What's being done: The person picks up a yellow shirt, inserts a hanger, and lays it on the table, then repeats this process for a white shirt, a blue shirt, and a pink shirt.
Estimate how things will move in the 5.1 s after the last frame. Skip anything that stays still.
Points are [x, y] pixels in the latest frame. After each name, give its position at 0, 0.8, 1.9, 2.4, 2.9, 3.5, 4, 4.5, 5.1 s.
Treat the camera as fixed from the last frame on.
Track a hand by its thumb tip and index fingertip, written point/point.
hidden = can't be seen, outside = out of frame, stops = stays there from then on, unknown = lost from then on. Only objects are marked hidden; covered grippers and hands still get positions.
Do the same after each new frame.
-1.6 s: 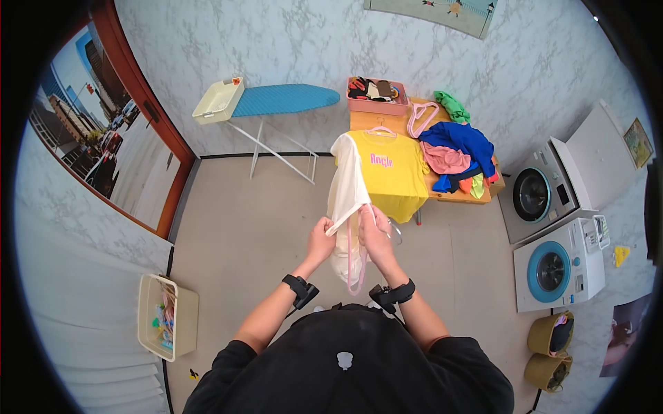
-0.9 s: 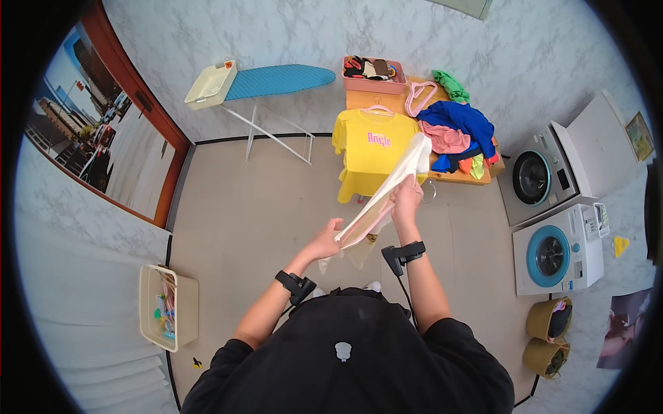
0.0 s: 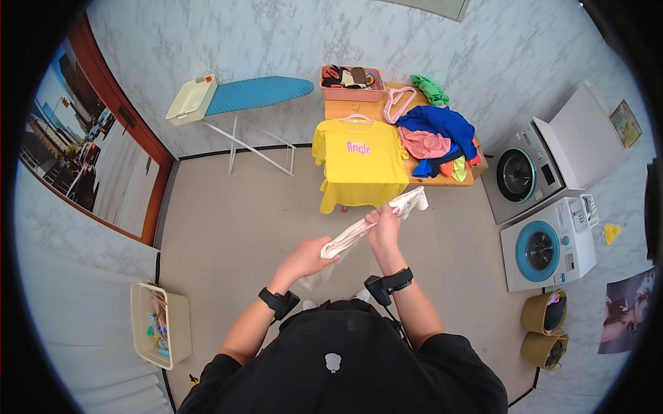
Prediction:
white T-shirt: [357, 233] [337, 232] [339, 231] [328, 247] [334, 252] [330, 250] [342, 257] [346, 253] [337, 244]
pink hanger: [371, 220] [331, 203] [319, 202] [347, 228] [353, 227] [360, 232] [370, 232] [365, 232] [352, 227]
left hand: [339, 259]/[333, 247] [278, 239]/[281, 239] [260, 237]/[260, 244] [298, 244]/[289, 244] [298, 245]/[291, 223] [288, 220]/[292, 218] [300, 226]/[296, 218] [311, 239]/[304, 233] [324, 237]/[314, 228]
right hand: [382, 202]/[386, 206] [413, 197]/[415, 187] [428, 202]/[426, 206] [349, 234]/[346, 223] [359, 224]/[358, 222] [364, 232]/[362, 229] [380, 229]/[377, 228] [374, 230]/[373, 229] [355, 228]/[355, 226]

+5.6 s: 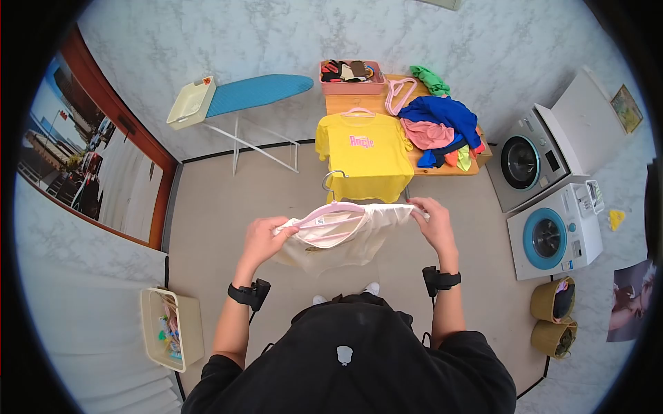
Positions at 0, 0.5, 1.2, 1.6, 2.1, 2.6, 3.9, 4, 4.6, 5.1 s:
white T-shirt: [347, 238] [342, 235] [348, 235] [360, 218] [327, 195] [325, 225] [370, 137] [364, 131] [363, 148] [370, 140]
pink hanger: [335, 207] [311, 206] [395, 203] [404, 196] [338, 196] [320, 200] [370, 99] [364, 95] [358, 111] [358, 109]
left hand: [297, 227]/[292, 225] [275, 231]/[272, 228] [288, 224]/[285, 217] [279, 206]/[275, 197] [350, 243]/[341, 227] [273, 237]/[278, 228] [326, 110]/[320, 111] [325, 105]/[319, 105] [320, 125]/[318, 121] [365, 156]/[361, 154]
right hand: [414, 216]/[413, 201] [436, 206]/[435, 203] [410, 208]/[407, 202] [417, 206]/[414, 197] [338, 214]/[345, 178] [372, 201]/[370, 185] [418, 117]/[413, 119] [406, 109]/[404, 113] [395, 120]/[398, 118] [454, 110]/[456, 108]

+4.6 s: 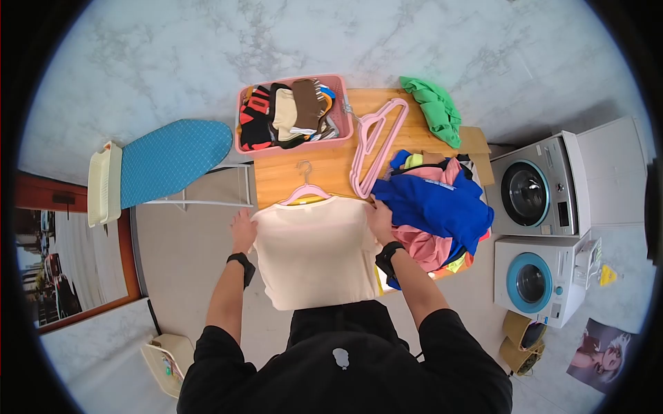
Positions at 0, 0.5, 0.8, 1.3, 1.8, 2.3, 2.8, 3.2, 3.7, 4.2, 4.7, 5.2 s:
white T-shirt: [316, 252] [314, 236] stops
blue T-shirt: [437, 207] [433, 203] [436, 217] [328, 246] [246, 323] [256, 294] [271, 283] [283, 304] [283, 304] [305, 292] [310, 339] [293, 400]
pink hanger: [372, 137] [372, 137] [372, 137] [372, 137] [372, 137] [372, 139] [379, 141] [379, 136] [360, 186] [347, 245] [404, 298] [322, 370]
left hand: [253, 222]/[248, 213] [318, 277]/[314, 269] [373, 275]/[362, 252] [333, 285]/[315, 266] [257, 347]/[255, 330] [261, 314]/[260, 304] [281, 308]/[276, 295] [300, 330]/[289, 316] [310, 330]/[291, 311] [335, 327]/[323, 308] [306, 374]/[308, 358] outside
right hand: [366, 206]/[371, 197] [464, 214]/[468, 207] [466, 215]/[467, 208] [403, 247]/[393, 246] [358, 194]/[359, 188] [351, 183]/[357, 183] [387, 175]/[391, 172] [377, 161]/[380, 158] [394, 254]/[395, 246] [374, 294]/[369, 280] [388, 343]/[380, 332] [343, 395]/[333, 388]

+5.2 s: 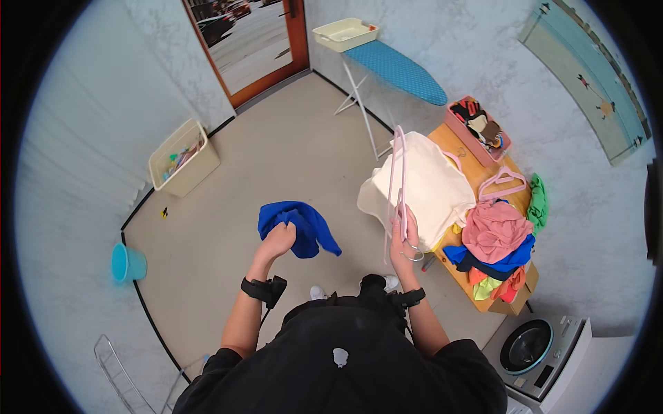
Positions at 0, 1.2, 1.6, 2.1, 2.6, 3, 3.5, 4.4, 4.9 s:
blue T-shirt: [297, 226] [285, 251] [285, 239] [301, 239] [262, 243] [241, 227] [266, 225] [279, 183] [322, 192]
pink hanger: [400, 199] [330, 198] [323, 193] [292, 200] [309, 234] [293, 245] [288, 228] [308, 206] [333, 200]
left hand: [292, 221]/[289, 232] [249, 243]/[237, 253] [246, 236]/[237, 236] [279, 220]/[271, 224] [232, 214]/[232, 212] [232, 210]/[227, 216] [255, 207]/[249, 224] [254, 242]/[252, 243] [298, 257]/[294, 252]
right hand: [398, 221]/[402, 207] [323, 206]/[331, 207] [319, 207]/[329, 206] [298, 216]/[310, 217] [321, 236]/[313, 228] [302, 250]/[294, 241] [291, 232]/[284, 222] [317, 191]/[304, 186] [352, 167]/[343, 161]

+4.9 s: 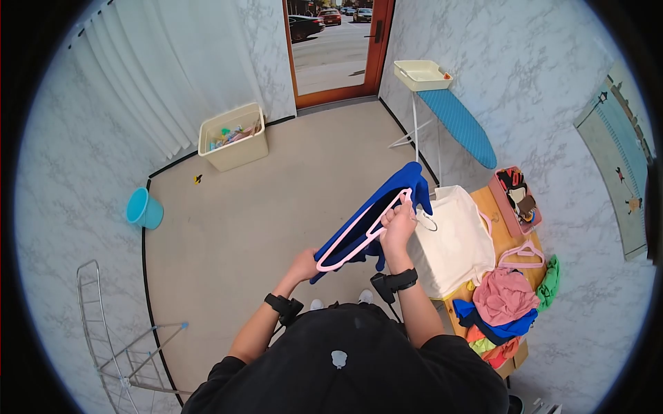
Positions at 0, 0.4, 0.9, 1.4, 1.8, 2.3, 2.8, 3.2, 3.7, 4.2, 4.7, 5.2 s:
blue T-shirt: [373, 212] [363, 239] [362, 227] [347, 238] [333, 242] [320, 252] [318, 260] [323, 263] [335, 263] [368, 243] [439, 252] [469, 244]
pink hanger: [381, 223] [387, 223] [386, 217] [356, 207] [314, 212] [309, 226] [318, 227] [323, 240] [344, 240] [415, 236] [456, 240] [492, 226]
left hand: [329, 263]/[325, 258] [313, 265]/[314, 259] [340, 274]/[329, 261] [317, 244]/[317, 239] [270, 247]/[272, 255] [257, 252]/[252, 258] [269, 250]/[266, 253] [285, 245]/[292, 258] [277, 215]/[279, 231] [311, 209]/[305, 210] [393, 204]/[392, 199] [454, 183]/[451, 180]
right hand: [408, 200]/[400, 192] [409, 206]/[402, 204] [396, 208]/[389, 210] [358, 213]/[359, 202] [411, 212]/[409, 204] [417, 202]/[418, 189] [368, 233]/[372, 229] [375, 236]/[379, 233] [393, 252]/[395, 249] [441, 271]/[443, 270] [482, 272]/[485, 271] [493, 289]/[498, 279]

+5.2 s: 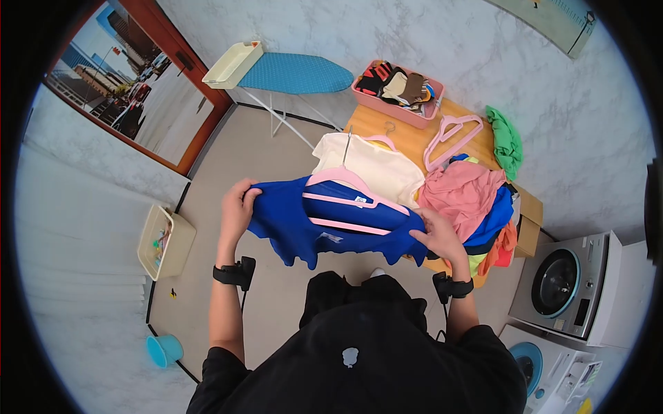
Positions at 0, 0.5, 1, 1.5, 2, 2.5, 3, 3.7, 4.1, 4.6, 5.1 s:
blue T-shirt: [329, 226] [356, 185] [350, 205] [337, 233] [303, 258] [289, 266] [276, 260] [289, 251] [302, 243] [308, 268] [306, 269]
pink hanger: [343, 181] [366, 151] [351, 172] [339, 202] [312, 219] [319, 251] [329, 240] [332, 233] [345, 223] [296, 256] [304, 246]
left hand: [259, 188]/[257, 186] [297, 156]/[288, 145] [275, 189]/[269, 188] [252, 222]/[250, 225] [211, 240]/[213, 243] [220, 240]/[221, 244] [196, 239]/[192, 239] [235, 238]/[237, 230] [215, 231]/[218, 221] [280, 248]/[281, 231] [277, 240]/[274, 233]
right hand: [410, 235]/[409, 218] [422, 205]/[419, 191] [418, 202]/[412, 186] [418, 211]/[419, 217] [390, 220]/[385, 222] [342, 263]/[345, 254] [370, 242]/[371, 238] [360, 239]/[355, 230] [372, 233]/[372, 225] [326, 256]/[328, 251] [326, 251]/[328, 245]

